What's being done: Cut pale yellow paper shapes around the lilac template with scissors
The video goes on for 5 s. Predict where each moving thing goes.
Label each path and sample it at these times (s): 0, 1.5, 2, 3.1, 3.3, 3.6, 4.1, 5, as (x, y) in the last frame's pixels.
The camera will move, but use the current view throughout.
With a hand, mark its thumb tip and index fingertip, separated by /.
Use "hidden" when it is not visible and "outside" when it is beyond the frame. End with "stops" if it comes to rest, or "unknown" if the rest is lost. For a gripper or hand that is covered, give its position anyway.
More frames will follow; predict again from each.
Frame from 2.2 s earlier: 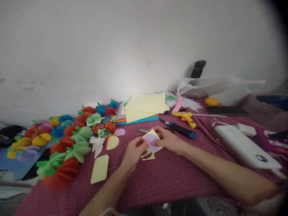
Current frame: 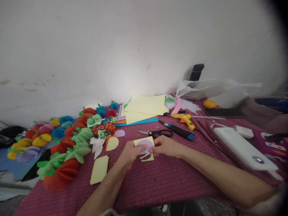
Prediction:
black-handled scissors: (156, 133) (152, 139) (147, 146) (147, 145) (147, 145) (147, 145) (147, 145) (149, 144)
pale yellow paper with lilac template: (144, 145) (121, 133) (123, 134) stops
left hand: (148, 146)/(150, 146) (123, 132)/(124, 129) (124, 134)/(126, 130) stops
right hand: (151, 152)/(151, 156) (152, 148)/(148, 143) (147, 154)/(141, 146) (146, 154)/(141, 146) (146, 153)/(141, 146) (146, 154)/(141, 146) (145, 153)/(141, 148) (148, 154)/(145, 149)

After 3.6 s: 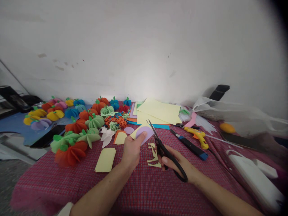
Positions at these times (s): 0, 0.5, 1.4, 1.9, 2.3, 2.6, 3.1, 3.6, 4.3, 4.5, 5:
black-handled scissors: (163, 150) (164, 150) (166, 149) (165, 148) (166, 149) (166, 149) (169, 149) (174, 150) (180, 154) stops
pale yellow paper with lilac template: (144, 133) (144, 133) (143, 132) (143, 133) (144, 134) (144, 134) (145, 135) (147, 136) (151, 141) (152, 141) (152, 143)
left hand: (145, 133)/(147, 132) (145, 133)/(147, 132) (145, 133)/(146, 130) (146, 134)/(147, 132) (146, 134)/(148, 133) (146, 134)/(149, 133) (148, 136)/(150, 133) (150, 137)/(151, 136) (153, 142)/(155, 140) (154, 143)/(157, 142) (155, 144)/(158, 143)
right hand: (162, 159)/(155, 149) (162, 158)/(155, 151) (164, 160)/(159, 153) (164, 159)/(159, 152) (164, 158)/(162, 156) (165, 159)/(165, 160) (169, 161)/(166, 157) (174, 161)/(169, 157) (183, 165)/(173, 154) (183, 165)/(174, 158) (182, 165)/(176, 161)

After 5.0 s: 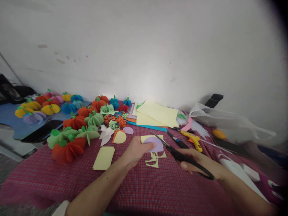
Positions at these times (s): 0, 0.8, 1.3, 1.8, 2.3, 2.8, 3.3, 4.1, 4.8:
black-handled scissors: (178, 155) (181, 155) (183, 155) (187, 156) (193, 143) (170, 161) (168, 161) (167, 160) (171, 155)
pale yellow paper with lilac template: (153, 143) (154, 145) (154, 146) (155, 149) (155, 149) (149, 137) stops
left hand: (156, 144)/(158, 143) (156, 146)/(159, 144) (157, 149)/(160, 146) (158, 153)/(161, 150) (158, 152)/(160, 150) (153, 138)/(154, 136) stops
right hand: (180, 165)/(174, 162) (184, 166)/(174, 160) (188, 166)/(176, 158) (194, 169)/(180, 160) (188, 156)/(183, 145) (169, 170)/(162, 160) (166, 170)/(160, 162) (165, 169)/(160, 163) (168, 163)/(163, 156)

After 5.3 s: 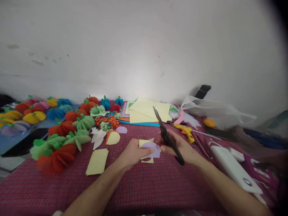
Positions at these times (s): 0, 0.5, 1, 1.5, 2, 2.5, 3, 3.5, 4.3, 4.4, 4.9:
black-handled scissors: (166, 135) (157, 140) (157, 139) (164, 129) (160, 130) (167, 150) (164, 162) (156, 155) stops
pale yellow paper with lilac template: (150, 148) (153, 155) (152, 152) (149, 141) (144, 141) (138, 137) (138, 137) (139, 139) stops
left hand: (154, 151)/(154, 151) (154, 157)/(154, 159) (155, 156)/(156, 156) (152, 141)/(150, 136) (147, 138)/(148, 136) (140, 133)/(140, 132) (141, 133)/(140, 132) (142, 134)/(143, 135) stops
right hand: (162, 150)/(160, 136) (155, 156)/(153, 142) (155, 152)/(153, 139) (154, 138)/(156, 129) (148, 139)/(153, 130) (166, 162)/(161, 151) (164, 175)/(158, 167) (154, 165)/(148, 157) (151, 163)/(147, 158) (151, 163)/(147, 158) (152, 163)/(149, 159)

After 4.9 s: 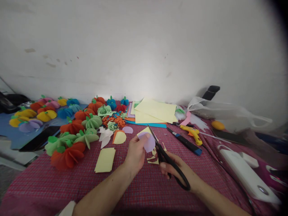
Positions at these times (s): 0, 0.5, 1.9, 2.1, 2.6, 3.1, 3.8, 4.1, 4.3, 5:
black-handled scissors: (163, 155) (167, 156) (172, 158) (173, 158) (175, 157) (174, 157) (175, 156) stops
pale yellow paper with lilac template: (147, 140) (148, 141) (152, 146) (152, 146) (153, 147) (154, 148) (155, 148) (155, 149) stops
left hand: (149, 135)/(149, 135) (151, 136)/(151, 136) (157, 141)/(156, 141) (156, 141)/(156, 142) (157, 142)/(157, 143) (158, 143)/(158, 144) (159, 144)/(159, 145) (160, 145)/(159, 146) (160, 146)/(160, 147) (162, 147)/(161, 147)
right hand: (160, 164)/(157, 160) (164, 165)/(161, 163) (170, 168)/(168, 165) (172, 168)/(170, 166) (176, 168)/(178, 169) (175, 169)/(170, 164) (176, 166)/(175, 166) (181, 169)/(177, 166) (181, 168)/(174, 162) (182, 169)/(175, 164)

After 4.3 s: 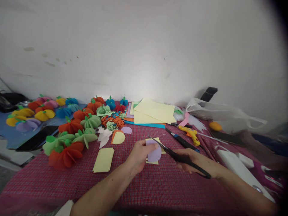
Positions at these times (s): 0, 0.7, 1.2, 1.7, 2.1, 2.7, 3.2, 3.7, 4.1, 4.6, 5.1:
black-handled scissors: (175, 156) (175, 156) (177, 156) (179, 156) (180, 156) (179, 157) (181, 156) (178, 158) (179, 157) (180, 156) (183, 157)
pale yellow paper with lilac template: (154, 149) (154, 151) (155, 152) (156, 153) (157, 156) (157, 157) (157, 158) (157, 157) (157, 158) (157, 160) (158, 162)
left hand: (159, 146)/(158, 146) (160, 147)/(159, 147) (160, 148)/(160, 148) (162, 150)/(161, 150) (164, 153)/(163, 152) (164, 153)/(165, 151) (164, 154)/(165, 151) (164, 153)/(165, 151) (164, 154)/(164, 153) (165, 157)/(164, 155) (166, 160)/(163, 159)
right hand: (178, 168)/(172, 162) (180, 169)/(173, 164) (182, 168)/(179, 167) (184, 169)/(176, 163) (185, 169)/(175, 162) (184, 169)/(174, 161) (186, 168)/(179, 165) (181, 170)/(175, 166) (182, 169)/(176, 165) (186, 167)/(182, 167) (190, 167)/(186, 167)

